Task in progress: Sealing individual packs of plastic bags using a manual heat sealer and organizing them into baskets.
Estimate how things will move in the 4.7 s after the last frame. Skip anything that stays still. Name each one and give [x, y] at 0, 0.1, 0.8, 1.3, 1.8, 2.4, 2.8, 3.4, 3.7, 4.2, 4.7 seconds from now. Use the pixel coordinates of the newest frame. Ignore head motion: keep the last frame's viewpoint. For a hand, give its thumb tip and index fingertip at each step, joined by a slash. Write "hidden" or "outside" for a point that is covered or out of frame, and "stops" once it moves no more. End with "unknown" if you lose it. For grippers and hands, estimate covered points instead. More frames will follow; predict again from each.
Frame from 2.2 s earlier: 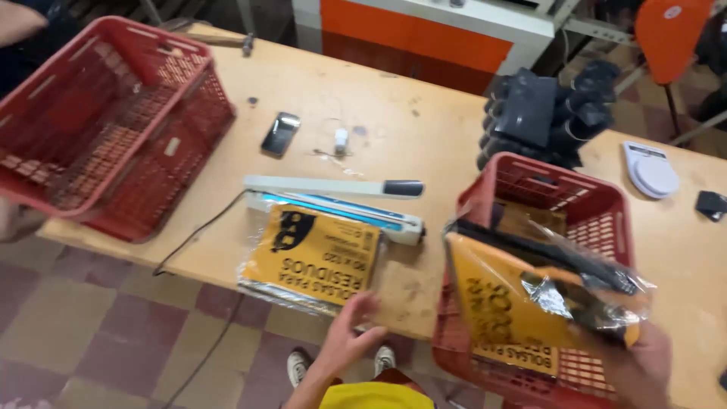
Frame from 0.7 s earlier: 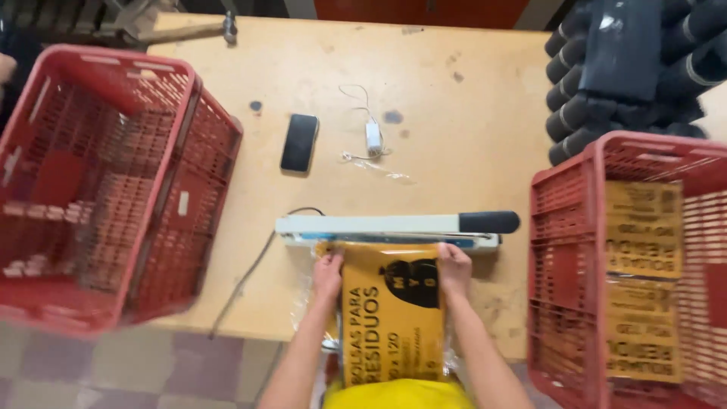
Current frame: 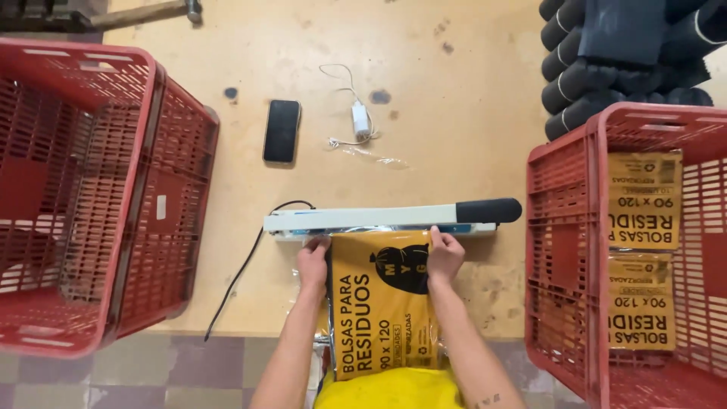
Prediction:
yellow pack of garbage bags in clear wrap: [383, 302] [382, 303] [382, 303] [385, 303] [386, 304] [384, 304] [384, 307] [372, 351] [359, 351] [355, 356] [345, 389]
left hand: [332, 240]/[332, 239] [331, 240]/[332, 238] [331, 236]/[328, 237] [333, 242]/[332, 248] [333, 246]/[334, 244] [336, 242]/[336, 241] [346, 249]/[339, 245] [337, 323]/[332, 318] [325, 330]/[317, 327] [321, 334]/[312, 330] [304, 366]/[299, 366]
right hand: [434, 229]/[429, 241] [434, 228]/[429, 241] [465, 178]/[483, 159] [461, 186]/[478, 182] [462, 186]/[476, 185] [465, 185]/[471, 189] [471, 186]/[475, 177] [378, 327]/[373, 314] [371, 313]/[370, 308] [359, 327]/[362, 324] [371, 384]/[369, 379]

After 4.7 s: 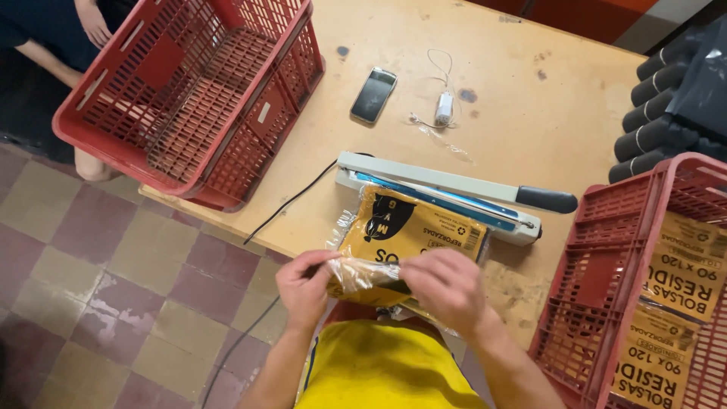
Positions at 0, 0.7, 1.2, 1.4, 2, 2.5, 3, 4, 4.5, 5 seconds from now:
yellow pack of garbage bags in clear wrap: [373, 284] [372, 291] [391, 284] [389, 281] [384, 285] [303, 215] [289, 193] [260, 179] outside [190, 40]
left hand: [340, 260]/[338, 256] [344, 279]/[348, 271] [389, 278]/[387, 271] [386, 273]/[384, 270] [366, 263]/[369, 261] [269, 189]/[273, 164] [268, 157]/[269, 157] [227, 135]/[220, 138] [97, 141]/[89, 147] [162, 165]/[160, 171]
right hand: [401, 280]/[399, 279] [422, 295]/[419, 288] [418, 276]/[421, 272] [413, 275]/[420, 270] [404, 273]/[405, 270] [313, 194]/[313, 192] [286, 174]/[295, 164] [285, 196]/[278, 196] outside [352, 162]/[350, 165]

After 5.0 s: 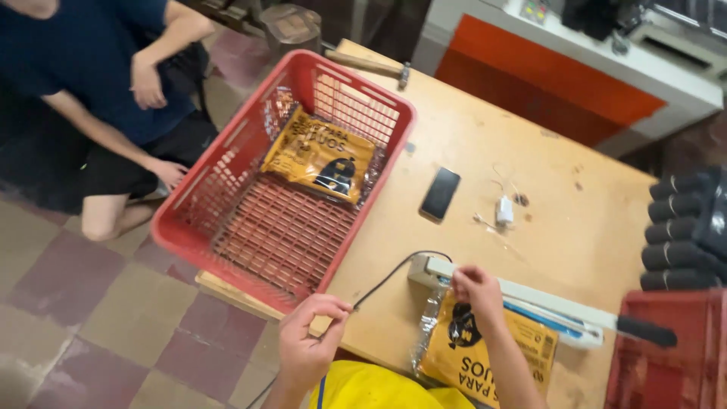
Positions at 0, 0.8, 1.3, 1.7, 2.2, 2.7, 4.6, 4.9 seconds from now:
yellow pack of garbage bags in clear wrap: [321, 157] [321, 157] [307, 152] [311, 153] [310, 156] [305, 144] stops
left hand: [342, 312]/[344, 320] [305, 188]/[290, 178] [286, 171]/[268, 177] [292, 165]/[282, 174] [275, 167]/[272, 174] [312, 160]/[306, 135] unknown
right hand: [454, 274]/[452, 277] [448, 334]/[446, 327] [337, 201]/[342, 199] [345, 204]/[351, 207] [324, 113]/[301, 86] [336, 186]/[330, 154] [620, 334]/[609, 340] [658, 347]/[661, 350]

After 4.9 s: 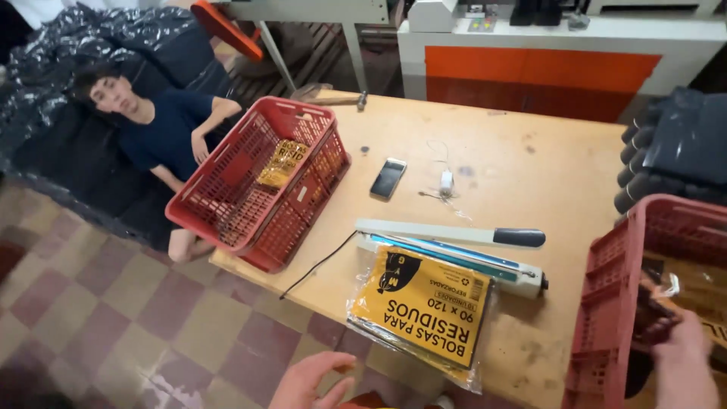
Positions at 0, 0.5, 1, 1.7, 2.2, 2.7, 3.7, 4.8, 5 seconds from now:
yellow pack of garbage bags in clear wrap: [687, 301] outside [468, 371] [385, 302] [385, 295] [395, 269] [417, 316] [426, 330] [428, 328]
left hand: [353, 379]/[356, 361] outside/[423, 383] [432, 388]/[429, 364] [355, 298]/[366, 303] [338, 268]/[343, 259] [339, 248]/[345, 247] [297, 265]/[285, 255] [398, 259]/[400, 265] [398, 251]/[400, 258]
right hand: [671, 307]/[677, 311] outside outside [399, 314]/[444, 266] [436, 301]/[438, 293] [525, 289]/[523, 275] [484, 310]/[475, 312] [481, 273]/[482, 278] [489, 275]/[487, 280]

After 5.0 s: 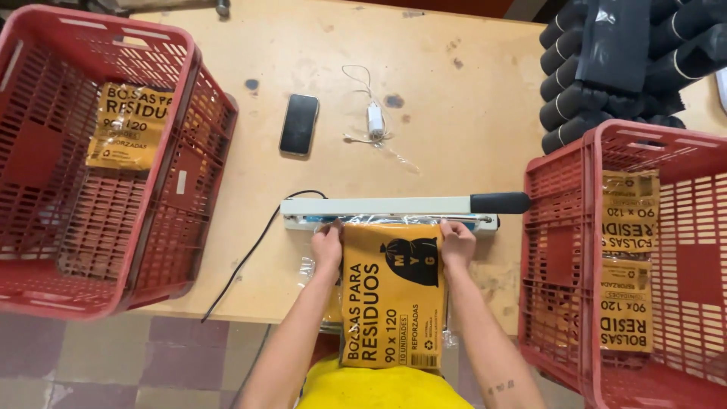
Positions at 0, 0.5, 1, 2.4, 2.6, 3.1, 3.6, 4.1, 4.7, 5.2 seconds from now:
yellow pack of garbage bags in clear wrap: [393, 295] [382, 295] [381, 295] [381, 275] [381, 281] [379, 294] [382, 284] [387, 334] [183, 402] outside
left hand: [345, 226]/[345, 230] [336, 228]/[333, 229] [334, 228]/[328, 232] [336, 231]/[337, 238] [338, 232]/[337, 239] [343, 233]/[338, 239] [347, 231]/[344, 234] [338, 306]/[337, 313] [163, 383]/[162, 389] outside
right hand: [442, 223]/[441, 228] [436, 228]/[436, 233] [449, 218]/[458, 223] [480, 179]/[482, 192] [477, 182]/[479, 194] [475, 182]/[479, 191] [482, 164]/[487, 170] [386, 300]/[376, 265] [214, 364]/[224, 357] [125, 403]/[134, 401]

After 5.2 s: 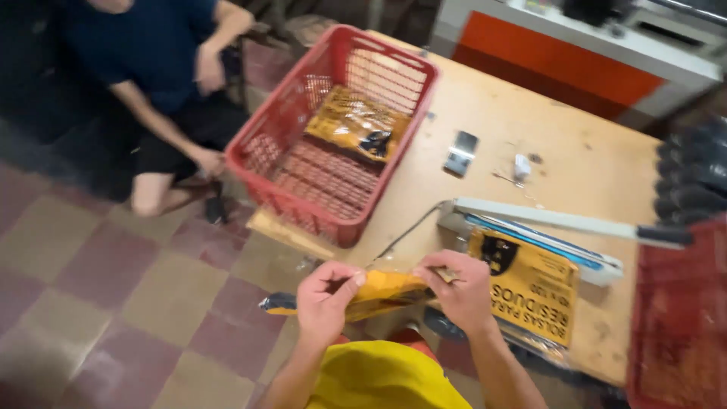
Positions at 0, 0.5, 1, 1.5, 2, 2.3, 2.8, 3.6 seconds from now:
yellow pack of garbage bags in clear wrap: [375, 294] [474, 293] [519, 269] [526, 254] [518, 250] [516, 247] [453, 229] [370, 98]
left hand: [362, 275]/[359, 276] [443, 265]/[437, 269] [504, 248]/[501, 251] [504, 236]/[499, 240] [505, 230]/[502, 233] [505, 231]/[504, 230] [408, 171]/[400, 149] [324, 98]/[316, 97]
right hand: [417, 268]/[420, 270] [534, 299]/[535, 284] [567, 264]/[564, 263] [566, 239]/[564, 234] [562, 241]/[558, 232] [537, 259]/[528, 227] [492, 217]/[492, 200] [426, 97]/[434, 94]

